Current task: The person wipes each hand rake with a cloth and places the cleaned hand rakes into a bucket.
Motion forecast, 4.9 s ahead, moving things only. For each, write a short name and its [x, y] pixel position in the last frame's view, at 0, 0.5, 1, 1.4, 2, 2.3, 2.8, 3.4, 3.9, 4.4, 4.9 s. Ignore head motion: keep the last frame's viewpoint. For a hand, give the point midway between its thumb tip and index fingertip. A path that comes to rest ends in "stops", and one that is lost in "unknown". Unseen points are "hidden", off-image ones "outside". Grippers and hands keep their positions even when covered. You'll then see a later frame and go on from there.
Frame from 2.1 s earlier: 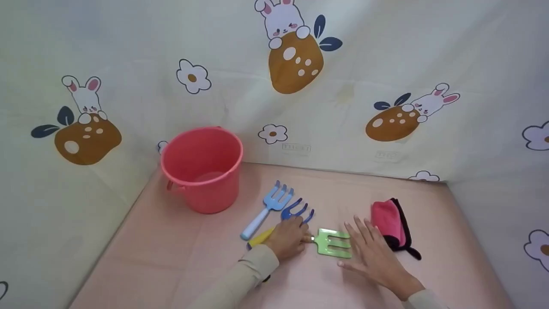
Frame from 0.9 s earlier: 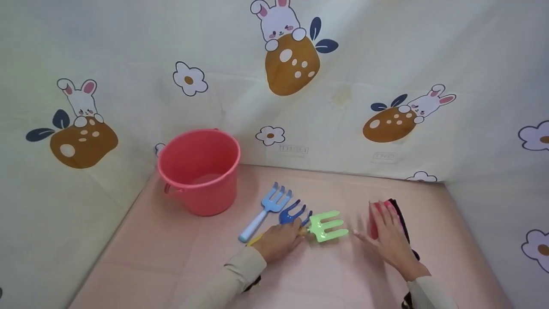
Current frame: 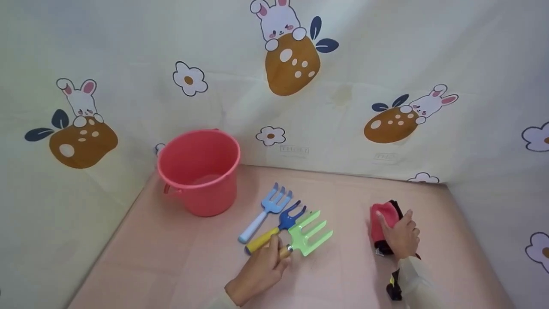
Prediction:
green hand rake with wooden handle: [299, 240] [299, 243] [297, 242] [299, 239] [305, 235] [310, 238] [313, 236] [311, 241] [307, 239] [305, 235] [309, 233]
pink cloth with black trim: [384, 226] [384, 228] [381, 228] [384, 227] [351, 273] [329, 281] [322, 280] [335, 273] [363, 254] [328, 277] [321, 279]
left hand: [286, 255] [285, 259] [285, 258] [288, 258] [296, 250] [303, 255] [304, 258] [302, 259] [297, 255] [297, 253] [301, 258]
right hand: [391, 216] [388, 225] [386, 220] [385, 216] [350, 244] [323, 253] [315, 250] [328, 243] [360, 224] [321, 246] [310, 248]

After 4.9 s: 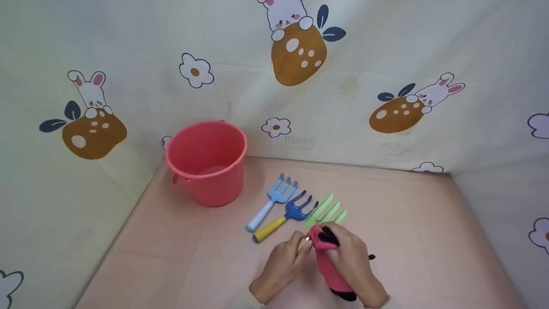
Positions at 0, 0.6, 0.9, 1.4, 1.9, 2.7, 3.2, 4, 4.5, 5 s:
green hand rake with wooden handle: [316, 221] [315, 230] [317, 233] [318, 238] [313, 231] [320, 224] [317, 230] [311, 233] [313, 224] [328, 217]
pink cloth with black trim: [329, 263] [333, 266] [338, 267] [357, 250] [341, 262] [334, 264] [334, 258] [358, 237] [334, 258] [329, 257]
right hand: [317, 236] [323, 240] [330, 241] [354, 224] [331, 236] [323, 238] [329, 230] [356, 212] [324, 237] [318, 230]

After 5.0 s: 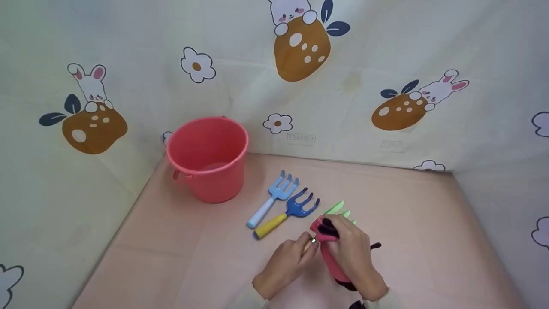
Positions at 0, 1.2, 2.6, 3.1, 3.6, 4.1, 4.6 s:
green hand rake with wooden handle: [329, 214] [320, 233] [317, 215] [314, 223] [317, 225] [319, 219] [321, 222]
pink cloth with black trim: [330, 254] [344, 233] [329, 254] [333, 246] [365, 231] [333, 262] [338, 262]
right hand: [320, 227] [344, 205] [320, 226] [328, 219] [362, 205] [325, 235] [329, 235]

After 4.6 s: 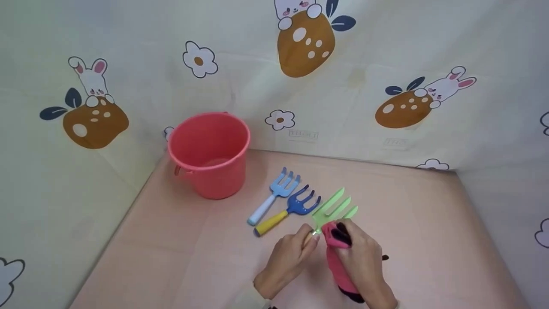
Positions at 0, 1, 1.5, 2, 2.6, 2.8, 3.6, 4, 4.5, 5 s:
green hand rake with wooden handle: [323, 220] [314, 226] [321, 217] [331, 213] [313, 228] [316, 229] [320, 215] [331, 208] stops
pink cloth with black trim: [339, 260] [368, 239] [334, 257] [329, 252] [326, 241] [330, 237] [351, 246] [336, 250] [337, 245] [344, 244]
left hand: [314, 240] [304, 242] [313, 243] [313, 249] [312, 245] [311, 246] [310, 231] [321, 224] stops
right hand: [331, 233] [366, 212] [326, 232] [321, 226] [320, 217] [326, 212] [347, 219] [331, 219] [338, 216] [344, 216]

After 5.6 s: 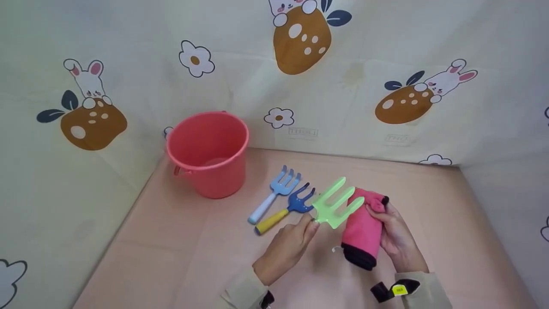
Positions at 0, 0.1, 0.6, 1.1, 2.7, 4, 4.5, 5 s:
green hand rake with wooden handle: [325, 213] [323, 215] [330, 213] [334, 213] [331, 219] [340, 220] [335, 216] [334, 220]
pink cloth with black trim: [364, 228] [365, 228] [351, 246] [339, 250] [363, 230] hidden hidden hidden
left hand: [318, 226] [314, 229] [318, 229] [319, 232] [319, 234] [324, 237] [320, 229] [318, 234]
right hand: [363, 204] [367, 204] [346, 217] [335, 221] [364, 203] unknown

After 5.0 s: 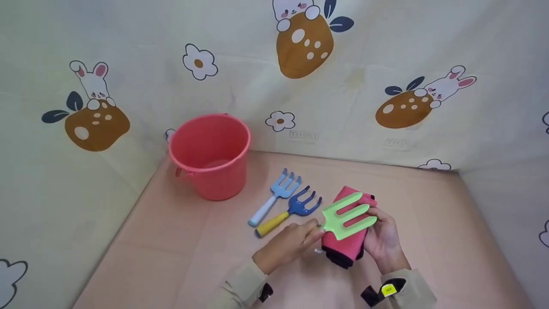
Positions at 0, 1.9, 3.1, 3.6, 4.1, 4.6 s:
green hand rake with wooden handle: [335, 222] [339, 222] [335, 226] [330, 219] [341, 201] [343, 202]
pink cloth with black trim: hidden [343, 235] [382, 214] [392, 213] [346, 240] [338, 239]

